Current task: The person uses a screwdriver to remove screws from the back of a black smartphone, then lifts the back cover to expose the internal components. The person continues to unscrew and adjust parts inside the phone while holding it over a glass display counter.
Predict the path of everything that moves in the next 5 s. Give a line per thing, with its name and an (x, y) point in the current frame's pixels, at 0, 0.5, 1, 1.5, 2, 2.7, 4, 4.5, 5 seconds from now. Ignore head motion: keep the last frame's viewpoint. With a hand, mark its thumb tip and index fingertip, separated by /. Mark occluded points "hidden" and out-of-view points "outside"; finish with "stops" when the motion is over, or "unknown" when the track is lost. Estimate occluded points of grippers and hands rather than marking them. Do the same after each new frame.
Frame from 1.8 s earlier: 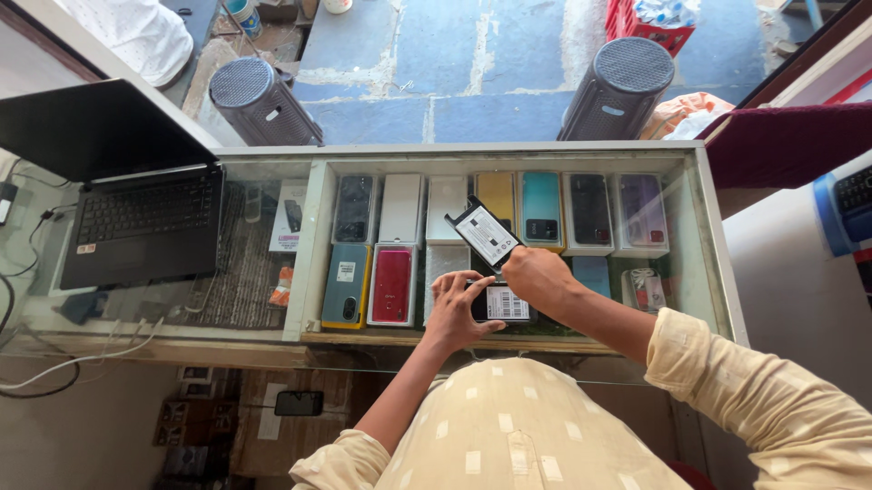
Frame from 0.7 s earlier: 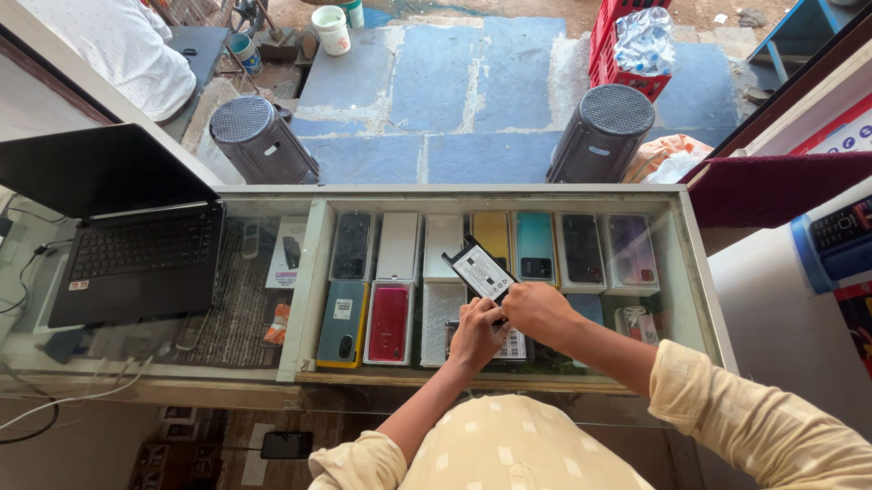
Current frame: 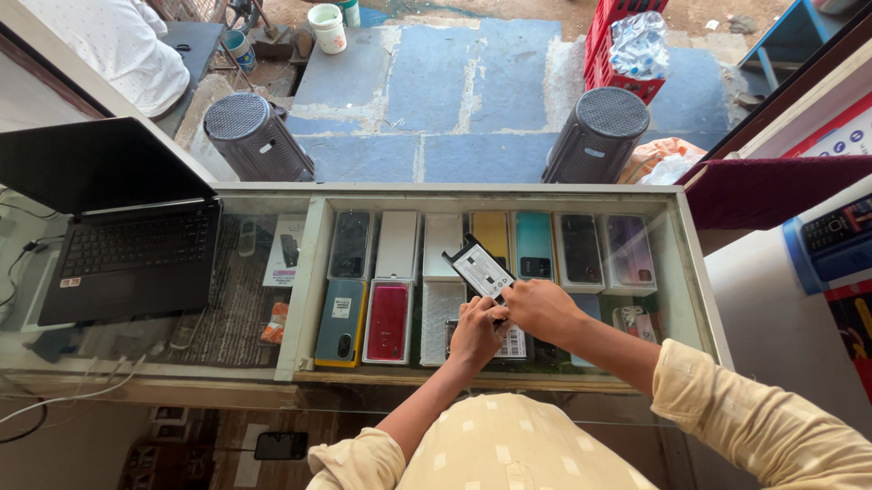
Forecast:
green and yellow screwdriver: hidden hidden hidden (577, 275) (556, 312) (564, 316) hidden hidden hidden
metal tweezers: hidden hidden (549, 305) (549, 305) (549, 305) (549, 313) (552, 319) (553, 318) (512, 307)
left hand: (510, 323)/(511, 315) (509, 320)/(510, 316) (509, 316)/(509, 314) (514, 306)/(506, 305) (502, 294)/(501, 291) (507, 298)/(505, 290) (498, 356)/(487, 316) stops
right hand: (513, 315)/(507, 310) (522, 314)/(514, 308) (711, 303)/(696, 302) (570, 269)/(561, 280) (558, 320)/(554, 320) (563, 319)/(567, 311) (553, 310)/(561, 304) (549, 308)/(559, 303) (526, 306)/(530, 297)

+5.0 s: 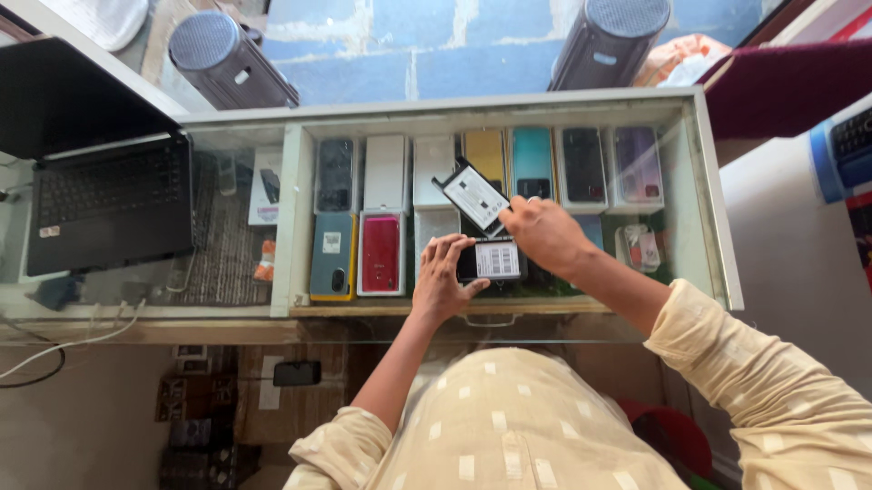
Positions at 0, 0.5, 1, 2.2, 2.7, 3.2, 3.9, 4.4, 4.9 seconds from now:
left hand: (486, 282)/(470, 239) (486, 283)/(468, 238) (486, 283)/(468, 238) (501, 265)/(492, 238) (519, 246)/(511, 240) (518, 238)/(514, 230) (513, 230)/(512, 225) stops

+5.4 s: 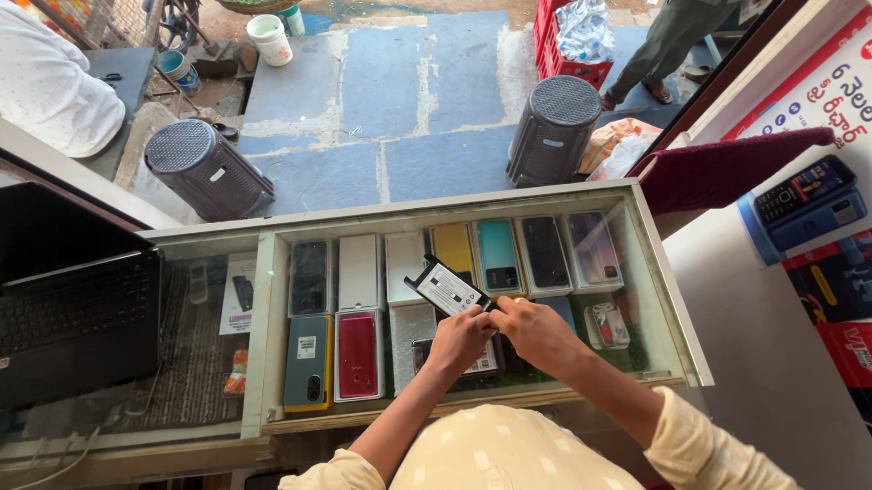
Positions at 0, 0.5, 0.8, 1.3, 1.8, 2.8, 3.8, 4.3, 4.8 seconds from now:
green and yellow screwdriver: (496, 305) (549, 312) (546, 321) (539, 318) (527, 351) (504, 328) (505, 332) (478, 323) (477, 329)
metal tweezers: hidden (520, 332) (520, 329) (530, 311) (540, 310) stops
left hand: (493, 329)/(487, 327) (466, 302)/(459, 307) (463, 305)/(456, 304) (461, 320)/(456, 313) (451, 386)/(433, 328) (461, 372)/(446, 320) (471, 376)/(444, 335) (458, 340)/(459, 328) (422, 298)/(465, 287)
right hand: (508, 328)/(501, 324) (551, 312)/(556, 308) (554, 321)/(552, 314) (550, 324)/(546, 316) (537, 356)/(535, 342) (508, 334)/(507, 317) (509, 337)/(503, 325) (482, 328)/(477, 317) (480, 329)/(475, 316)

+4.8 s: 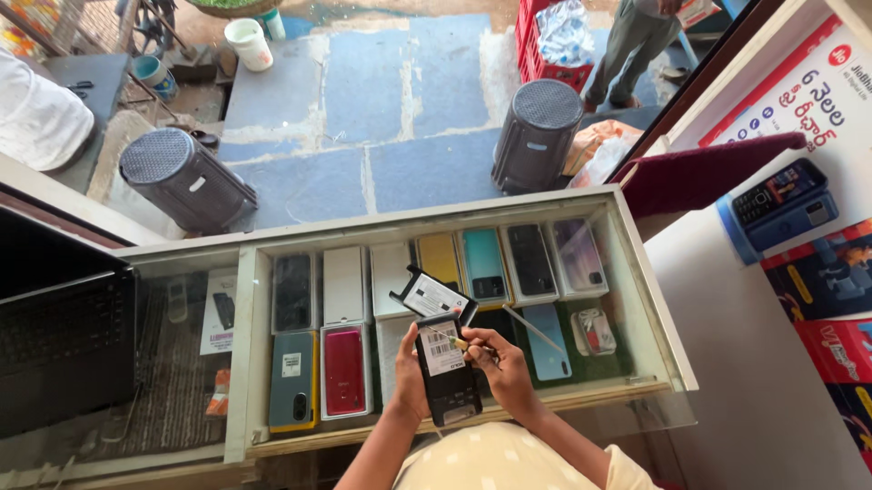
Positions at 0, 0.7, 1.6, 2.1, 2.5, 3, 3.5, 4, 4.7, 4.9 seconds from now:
black smartphone with barcode label: (447, 369) (433, 376) (433, 359) (428, 368) (430, 370) (433, 392) (426, 391) stops
green and yellow screwdriver: (467, 347) (484, 335) (495, 315) (490, 318) (482, 322) (478, 337) (476, 340) (479, 329) stops
left hand: (410, 318)/(454, 304) (393, 323)/(444, 318) (385, 300)/(451, 297) (386, 304)/(445, 304) (400, 312)/(449, 309) (424, 336)/(448, 334) (421, 333)/(445, 339) (424, 325)/(447, 334) stops
right hand: (471, 348)/(465, 334) (485, 340)/(487, 327) (497, 320)/(499, 308) (493, 317)/(498, 309) (483, 322)/(488, 313) (475, 334)/(490, 331) (473, 339)/(482, 334) (482, 329)/(480, 328) stops

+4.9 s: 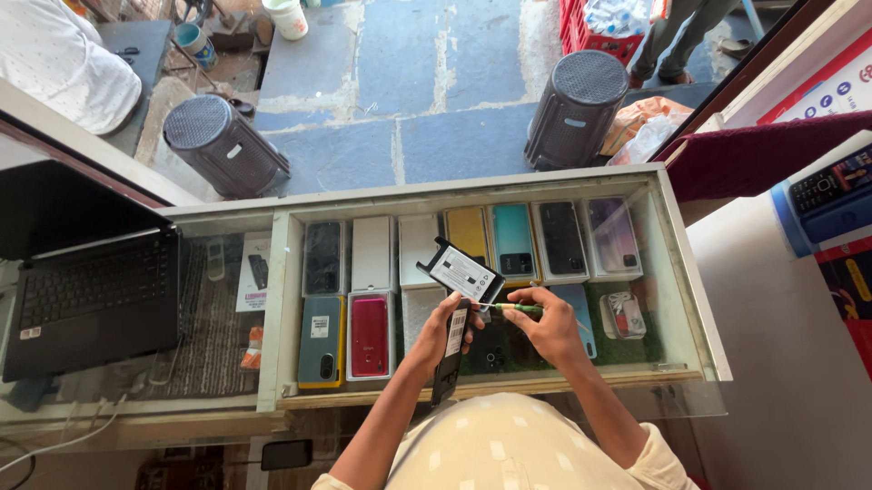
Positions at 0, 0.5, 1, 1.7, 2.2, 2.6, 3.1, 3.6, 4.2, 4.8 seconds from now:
black smartphone with barcode label: (451, 353) (450, 349) (450, 352) (448, 351) (450, 349) (450, 350) (449, 343) (451, 331) stops
green and yellow screwdriver: (510, 306) (509, 306) (509, 310) (509, 308) (510, 307) (507, 308) (514, 306) (524, 313) (533, 298) (508, 297)
left hand: (454, 295)/(476, 310) (454, 292)/(475, 309) (454, 293)/(475, 309) (456, 292)/(475, 311) (456, 291)/(475, 310) (456, 291)/(477, 310) (449, 283)/(474, 298) (439, 272)/(474, 293) (435, 265)/(475, 284) (434, 268)/(479, 282)
right hand: (510, 305)/(510, 299) (510, 307)/(511, 301) (509, 309)/(510, 300) (509, 309)/(510, 299) (510, 309)/(510, 302) (509, 308)/(511, 302) (515, 312)/(520, 301) (524, 316)/(528, 312) (532, 296)/(536, 293) (506, 298)/(508, 290)

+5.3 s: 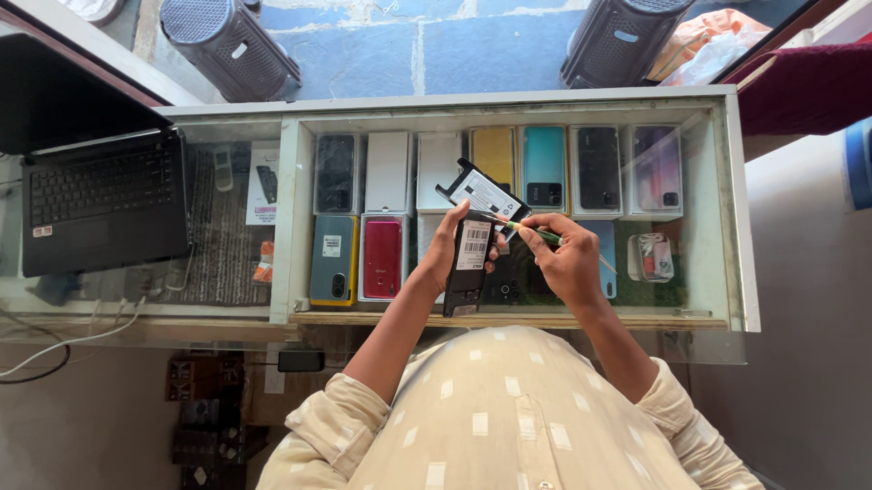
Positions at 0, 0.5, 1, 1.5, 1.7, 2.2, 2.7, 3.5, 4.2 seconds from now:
left hand: (463, 201)/(503, 220) (470, 206)/(501, 220) (467, 203)/(499, 218) (476, 208)/(500, 221) (481, 211)/(499, 228) (481, 214)/(498, 231) (482, 213)/(501, 234) (477, 209)/(499, 230) (474, 208)/(499, 231)

